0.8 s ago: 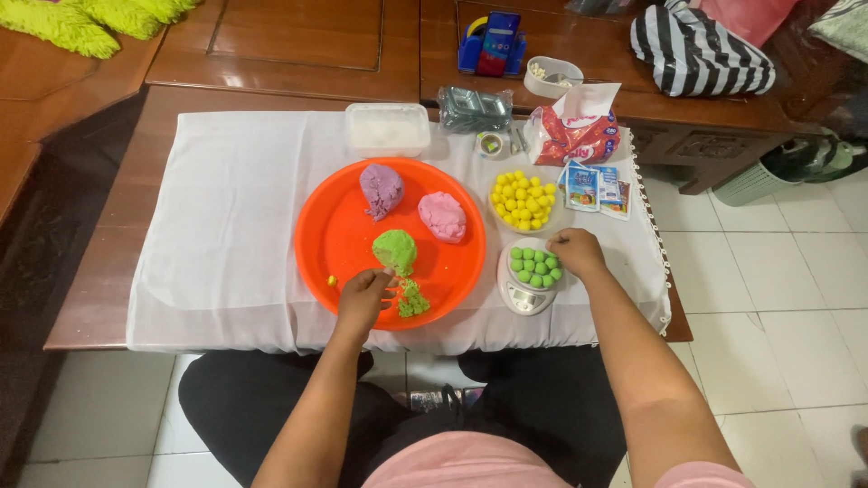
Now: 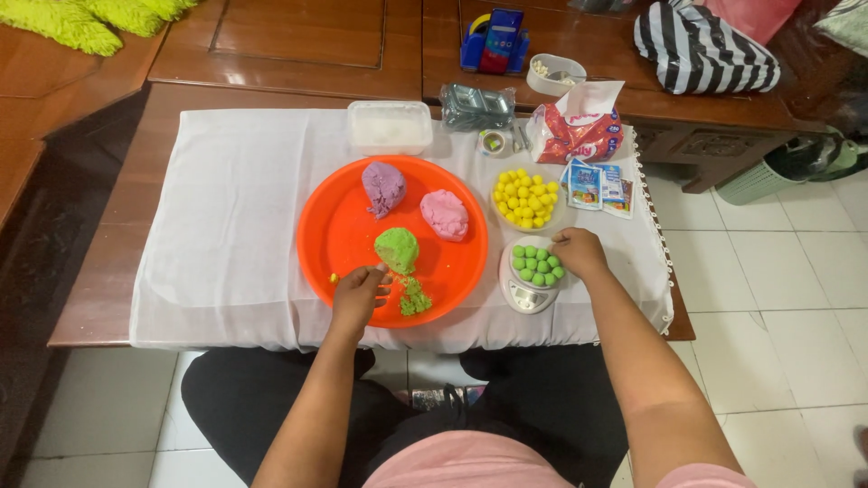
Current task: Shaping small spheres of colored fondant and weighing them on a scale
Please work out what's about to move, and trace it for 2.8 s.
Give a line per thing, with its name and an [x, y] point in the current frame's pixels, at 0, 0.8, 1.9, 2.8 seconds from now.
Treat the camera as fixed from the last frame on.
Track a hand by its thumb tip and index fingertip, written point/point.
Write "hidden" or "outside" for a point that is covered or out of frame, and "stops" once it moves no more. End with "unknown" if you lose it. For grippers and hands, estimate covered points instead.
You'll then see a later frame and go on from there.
left hand: [382, 266]/[387, 275] [411, 289]/[407, 297] [391, 250]/[399, 266] [391, 258]/[398, 271]
right hand: [554, 250]/[554, 242] [427, 306]/[412, 293] [397, 280]/[391, 272] [423, 270]/[438, 287]

